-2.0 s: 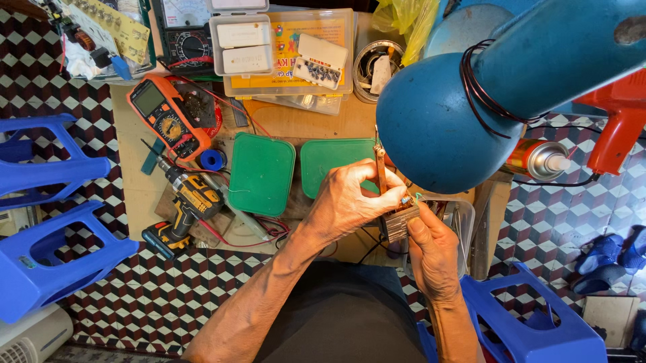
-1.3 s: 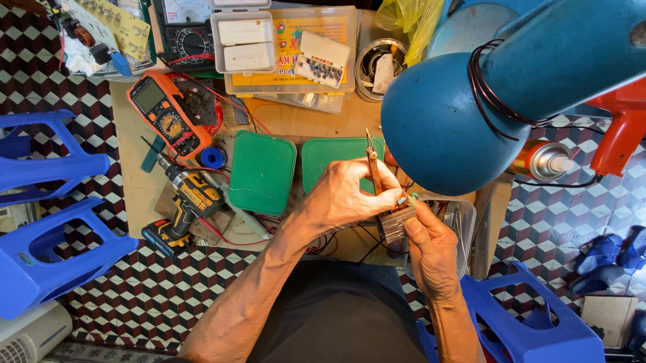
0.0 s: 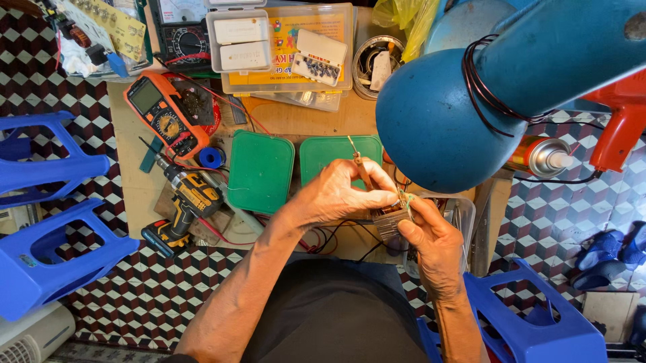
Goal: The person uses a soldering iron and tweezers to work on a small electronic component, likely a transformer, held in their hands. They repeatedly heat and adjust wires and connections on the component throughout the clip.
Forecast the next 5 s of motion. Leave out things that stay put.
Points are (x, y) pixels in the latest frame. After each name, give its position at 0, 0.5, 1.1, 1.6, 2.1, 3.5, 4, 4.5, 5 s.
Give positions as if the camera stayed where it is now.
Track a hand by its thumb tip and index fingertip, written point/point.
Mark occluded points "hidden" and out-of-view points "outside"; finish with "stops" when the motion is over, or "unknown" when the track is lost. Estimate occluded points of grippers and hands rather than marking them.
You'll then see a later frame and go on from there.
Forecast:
soldering gun transformer with copper prongs: (390, 216) (383, 218) (385, 217) (384, 208) (382, 203) (378, 210) (376, 209) (375, 205) (377, 204)
left hand: (390, 197)/(389, 196) (377, 208)/(378, 203) (378, 206)/(382, 186) (386, 238)/(399, 191) (387, 230)/(390, 183) (375, 227)/(392, 192) (379, 228)/(390, 192) (380, 227)/(387, 188) (382, 224)/(386, 187)
right hand: (401, 224)/(403, 196) (388, 231)/(400, 200) (384, 232)/(399, 201) (392, 231)/(402, 195) (399, 215)/(403, 197) (398, 218)/(398, 216) (398, 219)/(399, 219) (396, 218)/(396, 216) (399, 212)/(397, 209)

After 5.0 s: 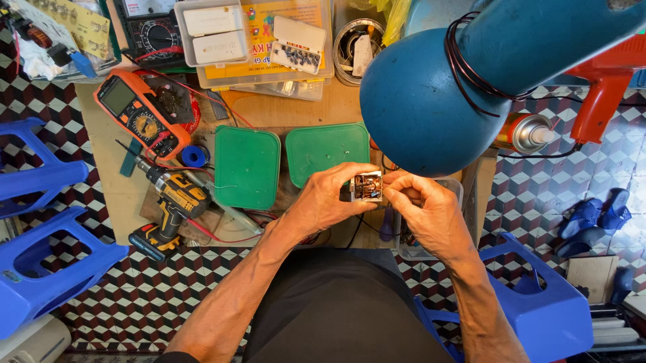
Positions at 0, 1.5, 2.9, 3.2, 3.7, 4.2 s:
soldering gun transformer with copper prongs: (366, 188) (369, 184) (391, 196) (387, 201) (382, 201) (379, 203)
left hand: (373, 207)/(375, 170) (379, 196)/(369, 166) (415, 225)/(405, 173) (402, 225)/(399, 179) (393, 226)/(395, 181) (391, 228)/(394, 187)
right hand: (389, 194)/(386, 191) (403, 188)/(398, 173) (418, 219)/(417, 190) (426, 186)/(413, 186) (410, 190)/(401, 196) (402, 197)/(397, 197)

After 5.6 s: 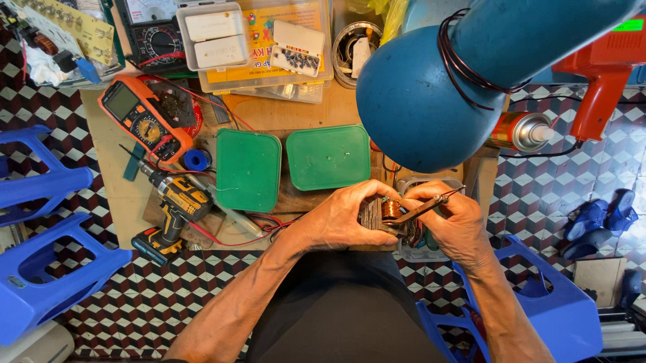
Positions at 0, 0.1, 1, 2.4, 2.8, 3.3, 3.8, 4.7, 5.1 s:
soldering gun transformer with copper prongs: (383, 214) (383, 214) (379, 216) (343, 210) (337, 209) (329, 213) (321, 224) (350, 208) (352, 197)
long metal tweezers: hidden hidden hidden (442, 195) (438, 204) (454, 204) (417, 138) (416, 190) (383, 186)
left hand: (391, 245)/(395, 203) (391, 245)/(395, 202) (389, 247)/(396, 203) (330, 213)/(347, 185) (324, 214)/(344, 180) (314, 221)/(334, 181) (305, 237)/(321, 188) (333, 218)/(353, 176) (335, 210)/(351, 169)
right hand: (411, 205)/(410, 198) (411, 208)/(408, 200) (409, 211)/(408, 203) (439, 211)/(443, 211) (419, 225)/(427, 219) (463, 217)/(463, 222) (429, 163)/(429, 160) (410, 205)/(408, 193) (374, 189)/(373, 177)

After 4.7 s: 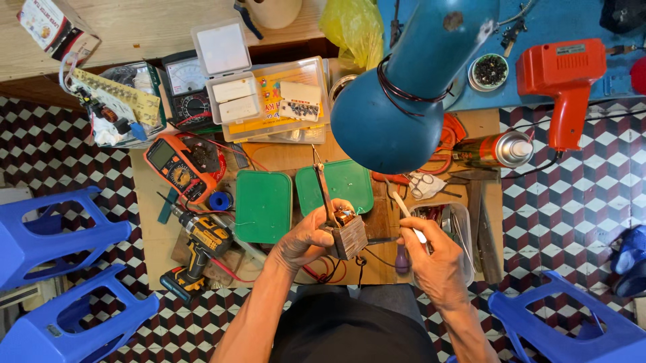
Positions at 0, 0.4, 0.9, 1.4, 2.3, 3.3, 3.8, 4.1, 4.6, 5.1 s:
soldering gun transformer with copper prongs: (347, 233) (349, 224) (352, 224) (367, 220) (361, 221) (358, 225) (353, 226) (352, 226) (358, 223) (355, 234)
long metal tweezers: (410, 219) (381, 216) (391, 206) (430, 209) (419, 205) (417, 208) (413, 206) (413, 206) (422, 211) (424, 227)
left hand: (330, 239)/(351, 207) (333, 233)/(349, 201) (336, 233)/(354, 201) (357, 228)/(363, 196) (357, 233)/(363, 199) (351, 229)/(361, 204) (345, 229)/(360, 206) (343, 228)/(360, 206) (361, 231)/(362, 203) (339, 233)/(363, 213)
right hand: (405, 232)/(403, 222) (373, 219)/(372, 210) (377, 205)/(379, 198) (413, 210)/(414, 198) (406, 203)/(404, 193) (399, 207)/(398, 198) (397, 205)/(395, 196) (398, 204)/(396, 196) (411, 211)/(409, 203) (403, 224)/(406, 213)

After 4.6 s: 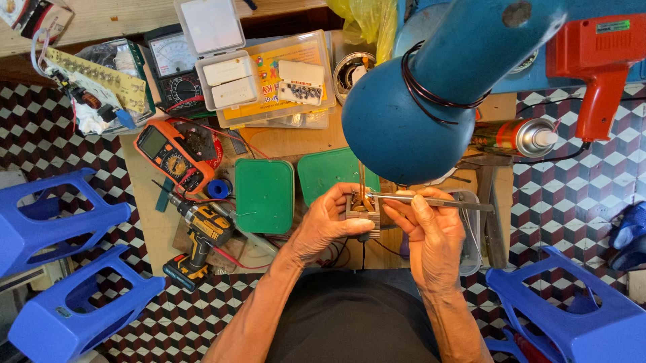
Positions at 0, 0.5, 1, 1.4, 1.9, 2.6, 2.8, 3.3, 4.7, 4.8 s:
soldering gun transformer with copper prongs: (362, 215) (360, 227) (346, 230) (344, 226) (341, 225) (371, 231) (377, 228) (370, 220) stops
long metal tweezers: (432, 202) (434, 220) (427, 232) (427, 240) (420, 269) (422, 233) (427, 225) (416, 214) stops
left hand: (366, 224)/(365, 191) (343, 229)/(366, 202) (324, 224)/(357, 212) (326, 223)/(352, 203) (336, 232)/(351, 202) (385, 251)/(382, 212) (390, 246)/(388, 207) (391, 244)/(382, 202) stops
right hand: (420, 202)/(418, 193) (411, 217)/(414, 205) (397, 226)/(403, 215) (404, 222)/(411, 205) (437, 336)/(413, 238) (436, 238)/(416, 235) (425, 236)/(420, 221) (419, 224)/(416, 207) stops

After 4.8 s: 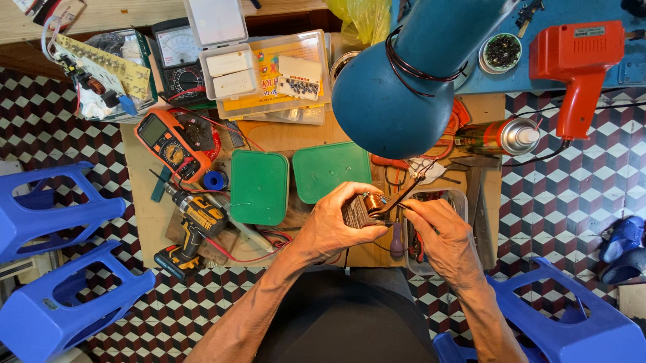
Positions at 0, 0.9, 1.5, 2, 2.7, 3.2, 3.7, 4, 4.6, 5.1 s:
soldering gun transformer with copper prongs: (364, 209) (362, 208) (363, 208) (360, 212) (356, 214) stops
long metal tweezers: (406, 207) (404, 207) (403, 207) (396, 206) (392, 209) stops
left hand: (383, 232)/(377, 194) (380, 232)/(376, 194) (379, 232)/(375, 194) (365, 225)/(372, 196) (360, 220)/(369, 193) (359, 219)/(366, 192) (357, 217)/(366, 195) (357, 217)/(366, 196) stops
right hand: (411, 216)/(405, 202) (410, 215)/(404, 202) (408, 216)/(402, 202) (402, 215)/(398, 201) (397, 218)/(392, 208) (395, 218)/(384, 214) stops

